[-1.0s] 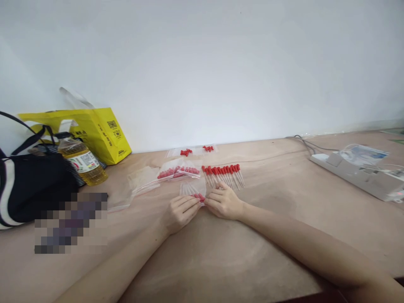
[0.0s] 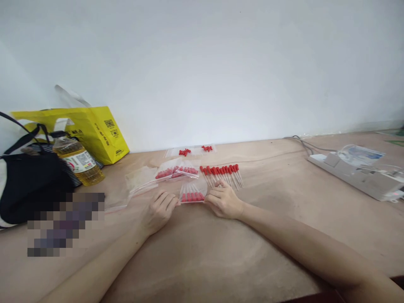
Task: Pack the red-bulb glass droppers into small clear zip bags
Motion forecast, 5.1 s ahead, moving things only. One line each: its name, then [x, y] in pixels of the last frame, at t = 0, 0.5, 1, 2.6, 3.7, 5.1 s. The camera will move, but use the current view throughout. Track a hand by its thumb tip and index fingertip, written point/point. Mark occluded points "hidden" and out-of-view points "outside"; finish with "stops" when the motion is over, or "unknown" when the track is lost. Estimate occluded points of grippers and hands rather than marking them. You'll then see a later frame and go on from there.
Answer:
clear zip bag of red-bulb droppers: [193, 192] [191, 197] [177, 226] [189, 169] stops
small clear zip bag: [117, 200] [117, 200] [117, 200] [120, 195] [199, 217] [193, 211]
left hand: [176, 201]/[176, 204] [187, 198]/[183, 191] [174, 224]/[176, 222] [137, 184]/[133, 188] [195, 234]/[196, 209] [200, 224]/[199, 196]
right hand: [207, 200]/[210, 203] [205, 210]/[206, 210] [206, 203]/[207, 203] [207, 203]/[208, 204] [222, 216]/[227, 217] [219, 229]/[207, 213]

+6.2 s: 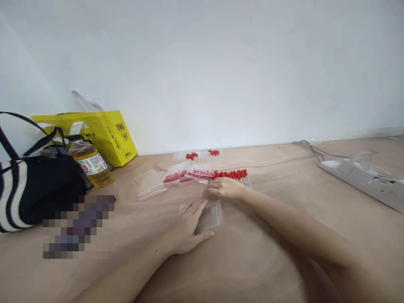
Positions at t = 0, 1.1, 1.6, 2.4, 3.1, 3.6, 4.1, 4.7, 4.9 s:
red-bulb glass dropper: [214, 184] [237, 201] [234, 208] [221, 219] [207, 218] stops
red-bulb glass dropper: hidden [223, 192] [223, 192] [223, 192] [223, 192] [218, 192] [243, 198] [239, 200] [237, 200]
right hand: [211, 192]/[210, 194] [247, 204]/[241, 204] [237, 212]/[232, 209] [234, 218]/[230, 215] [220, 185]/[219, 185] [214, 185]/[213, 181] [251, 179]/[248, 178] [248, 184]/[246, 184] [247, 184]/[245, 184]

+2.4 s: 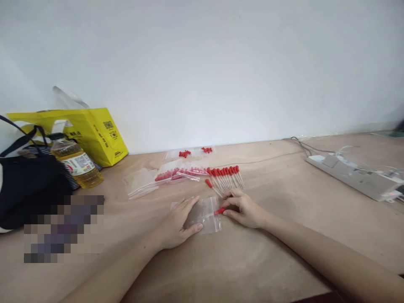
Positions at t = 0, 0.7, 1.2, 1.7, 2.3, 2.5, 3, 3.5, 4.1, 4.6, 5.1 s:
red-bulb glass dropper: [212, 215] [198, 215] [198, 215] [199, 214] [198, 214] [198, 214] [197, 214] [197, 214] hidden hidden hidden
red-bulb glass dropper: [214, 189] [214, 189] [210, 189] [233, 194] [229, 196] [227, 196] [210, 213] [199, 217] hidden hidden hidden
red-bulb glass dropper: hidden hidden hidden hidden hidden hidden hidden hidden [220, 180] [233, 191] [225, 199]
right hand: [225, 213]/[220, 211] [212, 182]/[211, 182] [207, 183]/[206, 178] [241, 175]/[238, 174] [238, 180]/[237, 180] [237, 181]/[236, 181] [218, 209]/[218, 208] [216, 196]/[218, 196] [213, 176]/[215, 179] [232, 187]/[239, 175] [229, 190]/[229, 187]

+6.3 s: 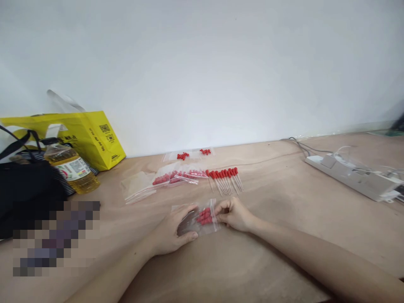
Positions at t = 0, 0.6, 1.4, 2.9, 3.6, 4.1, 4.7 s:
red-bulb glass dropper: hidden [224, 181] [231, 179] [208, 208] [202, 211] hidden hidden
red-bulb glass dropper: hidden hidden hidden hidden hidden [212, 181] [222, 173]
right hand: [210, 220]/[213, 220] [218, 182]/[219, 183] [223, 166]/[225, 169] [213, 199]/[219, 200] [214, 205]/[214, 208] [212, 181]/[209, 176] [218, 174]/[223, 162]

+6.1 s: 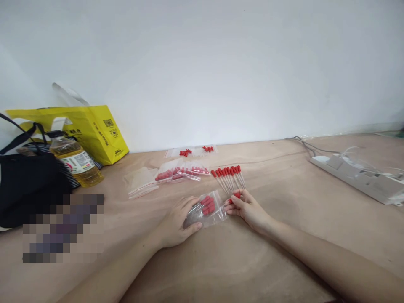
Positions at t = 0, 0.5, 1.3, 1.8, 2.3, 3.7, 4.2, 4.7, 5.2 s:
small clear zip bag: [203, 210] [203, 210] [203, 211] [200, 208] [198, 204] [199, 197] [201, 195] stops
red-bulb glass dropper: [227, 204] [215, 212] [205, 215] hidden hidden hidden hidden hidden hidden
left hand: [199, 224]/[201, 200] [199, 223]/[201, 200] [199, 224]/[201, 200] [187, 206]/[200, 202] [205, 222]/[205, 213] [192, 210]/[194, 213] [196, 209]/[201, 209] [201, 210]/[205, 212] [202, 211]/[204, 214]
right hand: [229, 194]/[235, 195] [221, 204]/[221, 206] [213, 216]/[215, 215] [228, 203]/[220, 198] [222, 212]/[213, 201] [218, 205]/[215, 205] [214, 208]/[216, 210] [211, 211]/[213, 211] [209, 211]/[207, 209]

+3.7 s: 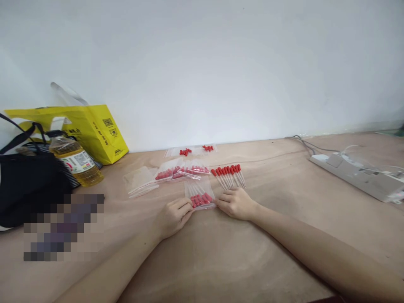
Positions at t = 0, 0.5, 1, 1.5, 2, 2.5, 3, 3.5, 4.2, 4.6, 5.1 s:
left hand: [192, 208]/[195, 212] [196, 208]/[201, 207] [201, 209]/[205, 210] [203, 210]/[204, 212] [199, 207]/[201, 209] [193, 205]/[196, 204] [187, 204]/[193, 204] [199, 207]/[203, 206] [197, 211]/[201, 211] [196, 211]/[201, 210] [187, 206]/[194, 205]
right hand: [218, 203]/[215, 204] [214, 207]/[216, 209] [212, 209]/[213, 210] [209, 209]/[207, 208] [210, 208]/[210, 208] [216, 206]/[214, 209] [213, 204]/[212, 202] [210, 205]/[212, 207] [209, 213]/[213, 215] [209, 211]/[211, 214] [213, 205]/[214, 211]

